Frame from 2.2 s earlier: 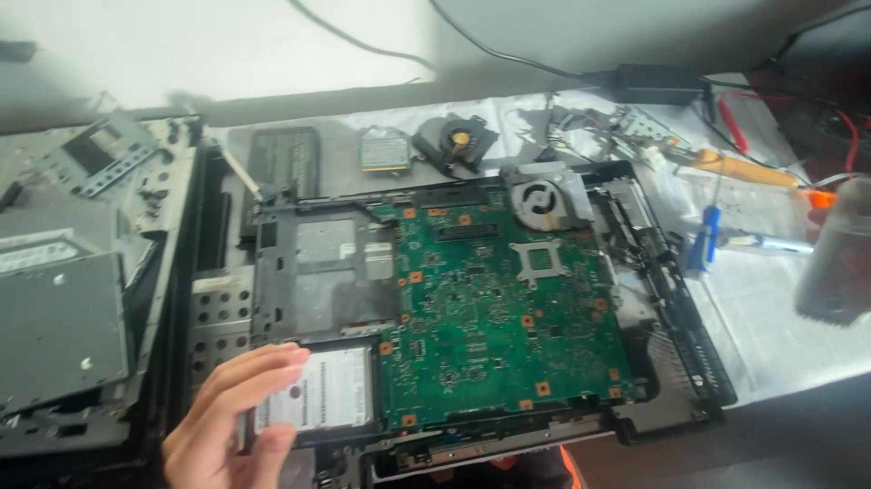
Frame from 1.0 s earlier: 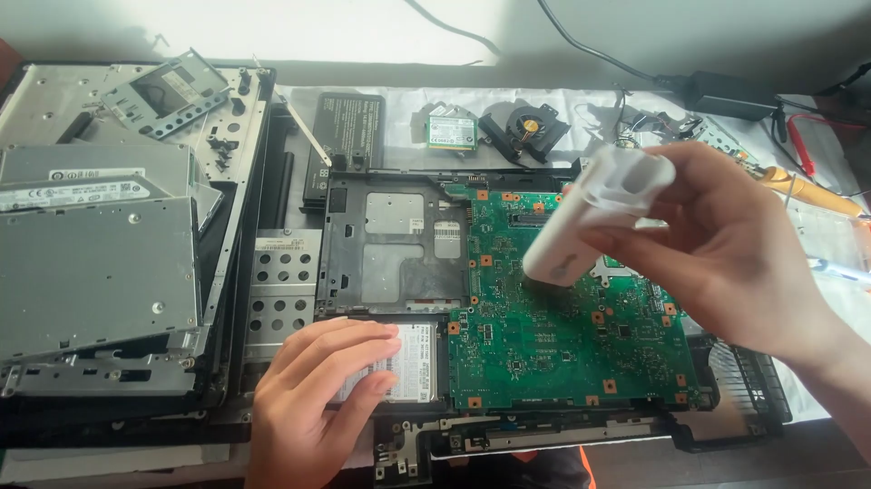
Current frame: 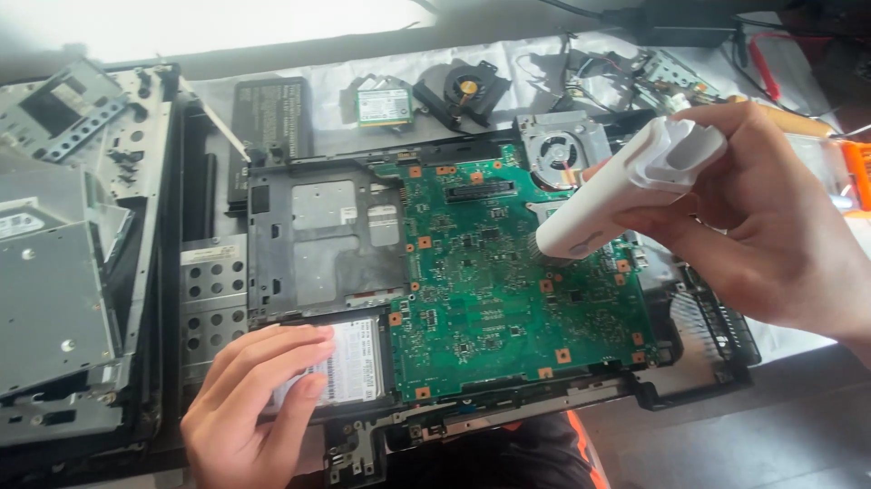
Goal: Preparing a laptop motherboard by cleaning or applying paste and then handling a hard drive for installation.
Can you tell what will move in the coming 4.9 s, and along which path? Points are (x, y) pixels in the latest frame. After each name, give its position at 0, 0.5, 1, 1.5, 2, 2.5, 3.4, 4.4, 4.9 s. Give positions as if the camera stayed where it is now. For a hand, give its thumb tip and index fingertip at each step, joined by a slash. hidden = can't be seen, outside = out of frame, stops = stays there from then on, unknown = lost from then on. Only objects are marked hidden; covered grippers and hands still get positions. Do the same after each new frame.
white cleaning brush with dark bristles: (626, 187) (650, 158) (607, 95) (594, 85) (558, 90) (431, 86) (444, 199) (497, 227) (513, 214)
left hand: (313, 369)/(328, 352) (310, 368)/(328, 352) (309, 368)/(328, 350) (312, 368)/(326, 348) (304, 366)/(326, 350) (305, 373)/(324, 352) (295, 377)/(314, 360) (308, 366)/(323, 354) (308, 366)/(327, 354)
right hand: (643, 225)/(661, 146) (656, 199)/(685, 127) (630, 121)/(644, 54) (604, 109)/(609, 39) (571, 104)/(576, 34) (446, 106)/(436, 44) (461, 231)/(438, 156) (514, 262)/(509, 194) (536, 243)/(522, 182)

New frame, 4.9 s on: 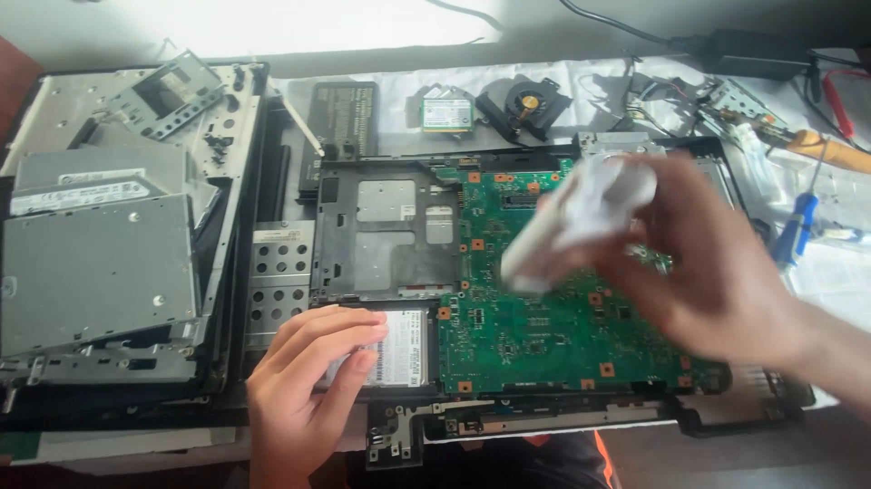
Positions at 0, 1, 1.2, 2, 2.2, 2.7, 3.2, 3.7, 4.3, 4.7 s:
white cleaning brush with dark bristles: (574, 224) (737, 237) (712, 313) (521, 299) (539, 306) (773, 322) (659, 279) (754, 287) (566, 267) (763, 256)
right hand: (594, 255)/(588, 195) (715, 295)/(747, 230) (695, 347)/(698, 304) (504, 329)/(548, 273) (521, 324)/(561, 266) (751, 336)/(791, 289) (625, 315)/(685, 231) (725, 304)/(774, 262) (545, 294)/(564, 217) (735, 270)/(776, 225)

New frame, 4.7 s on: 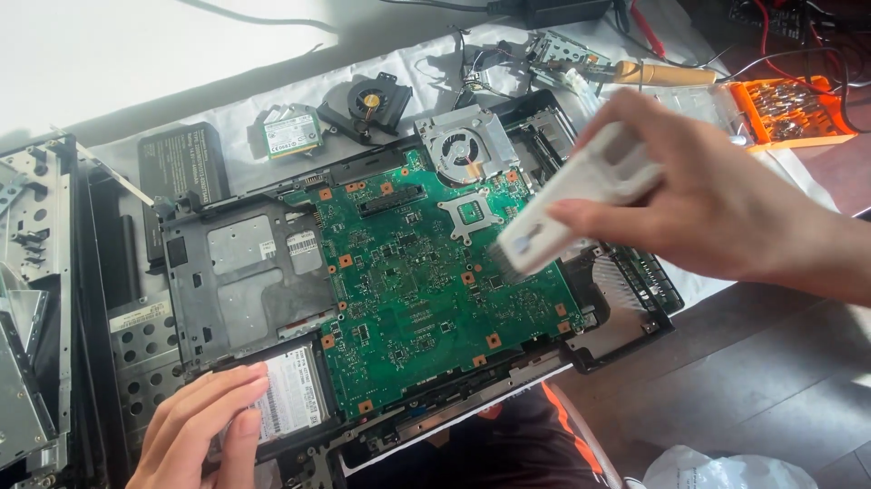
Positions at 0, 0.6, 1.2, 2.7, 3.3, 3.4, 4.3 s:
white cleaning brush with dark bristles: (578, 198) (363, 241) (620, 125) (358, 136) (711, 33) (731, 30) (686, 36)
left hand: (249, 412)/(256, 382) (243, 412)/(255, 384) (253, 405)/(263, 379) (240, 415)/(255, 388) (260, 406)/(264, 378) (267, 408)/(266, 381) (270, 421)/(275, 381)
right hand: (559, 219)/(583, 166) (343, 264)/(359, 197) (591, 143)/(621, 89) (345, 139)/(363, 75) (699, 41)/(739, 3) (728, 37)/outside (694, 38)/(730, 27)

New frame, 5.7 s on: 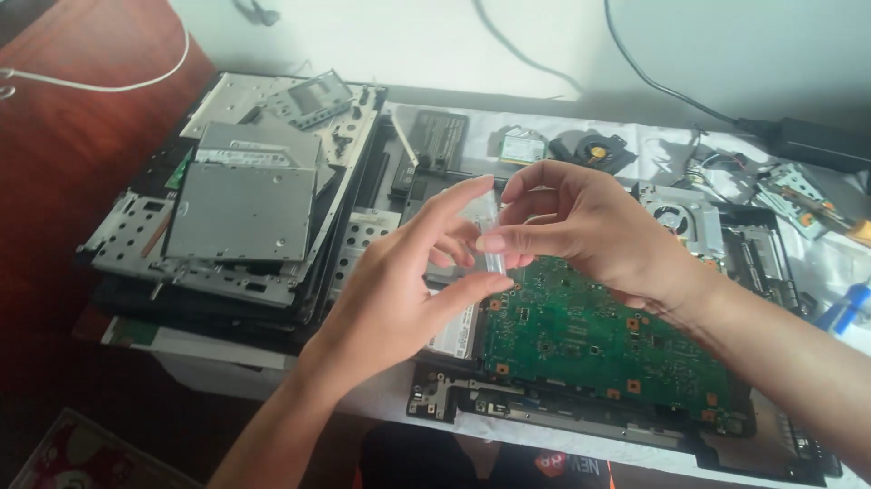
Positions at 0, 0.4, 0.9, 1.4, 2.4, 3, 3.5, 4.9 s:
small clear spray bottle: (491, 234) (464, 216) (450, 206) (444, 205) (442, 202) (411, 168) hidden hidden
left hand: (504, 286)/(486, 185) (470, 243)/(473, 178) (446, 222)/(461, 180) (439, 216)/(460, 184) (451, 200)/(458, 194) (425, 161)/(446, 179) (421, 174)/(416, 182) (507, 200)/(496, 211)
right hand: (492, 243)/(501, 211) (499, 230)/(473, 229) (692, 173)/(667, 171) (745, 165)/(719, 172) (730, 170)/(709, 177) (725, 174)/(704, 181) stops

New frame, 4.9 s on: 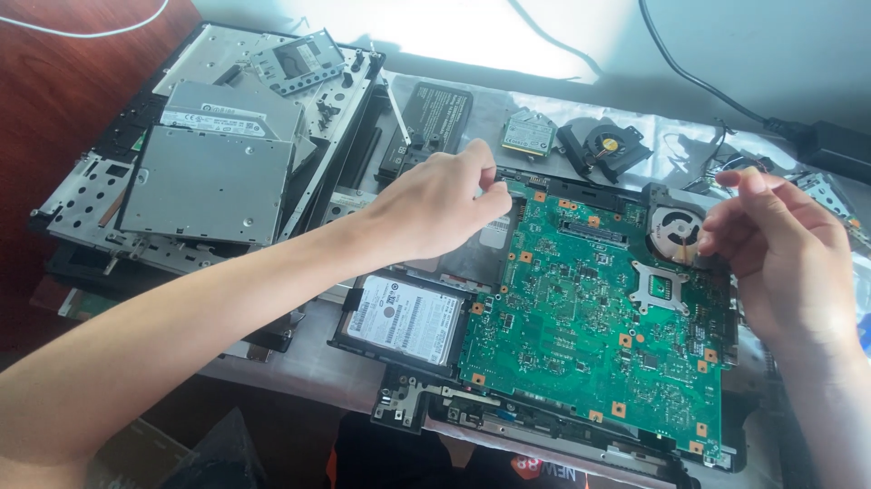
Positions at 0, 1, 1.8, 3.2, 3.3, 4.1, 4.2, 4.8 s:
small clear spray bottle: hidden hidden (477, 114) outside outside outside outside hidden
blue and white toothbrush: hidden hidden hidden hidden hidden outside outside (515, 340)
left hand: (502, 190)/(489, 201) (400, 191)/(395, 196) (494, 123)/(469, 123) unknown
right hand: (748, 178)/(724, 185) (744, 180)/(718, 185) (733, 191)/(716, 190) outside outside outside outside (531, 341)/(506, 330)

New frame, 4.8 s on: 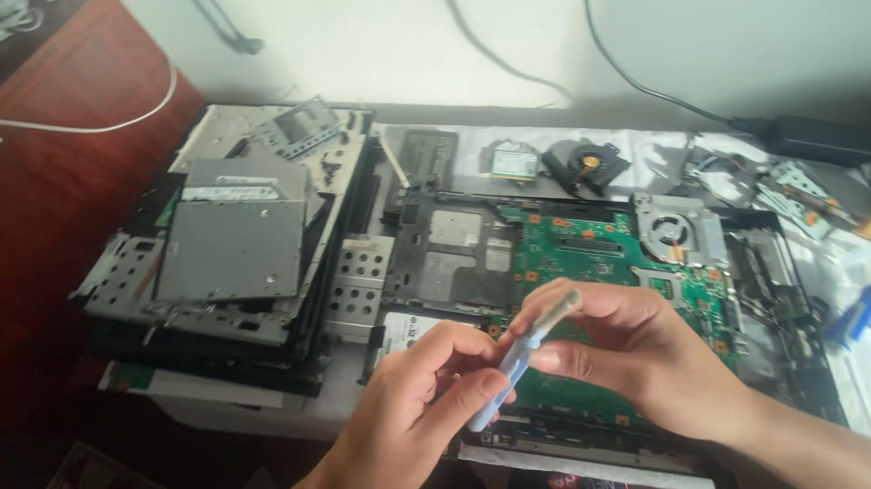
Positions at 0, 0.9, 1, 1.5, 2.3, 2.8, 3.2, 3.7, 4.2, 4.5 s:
blue and white toothbrush: (521, 356) (399, 213) (402, 212) (392, 231) (383, 244) (387, 237) (385, 234) (410, 221) (404, 233) (405, 233)
left hand: (494, 379)/(495, 376) (360, 234)/(406, 204) (349, 235)/(403, 203) (371, 231)/(409, 218) (372, 243)/(405, 238) (364, 234)/(403, 232) (362, 233)/(399, 226) (390, 216)/(425, 212) (379, 233)/(420, 230) (385, 235)/(428, 226)
right hand: (535, 355)/(512, 348) (638, 286)/(604, 275) (637, 282)/(611, 280) (632, 291)/(610, 289) (640, 280)/(616, 278) (642, 280)/(620, 281) (644, 282)/(622, 282) (642, 292)/(621, 287) (636, 293)/(615, 290) (634, 292)/(613, 291)

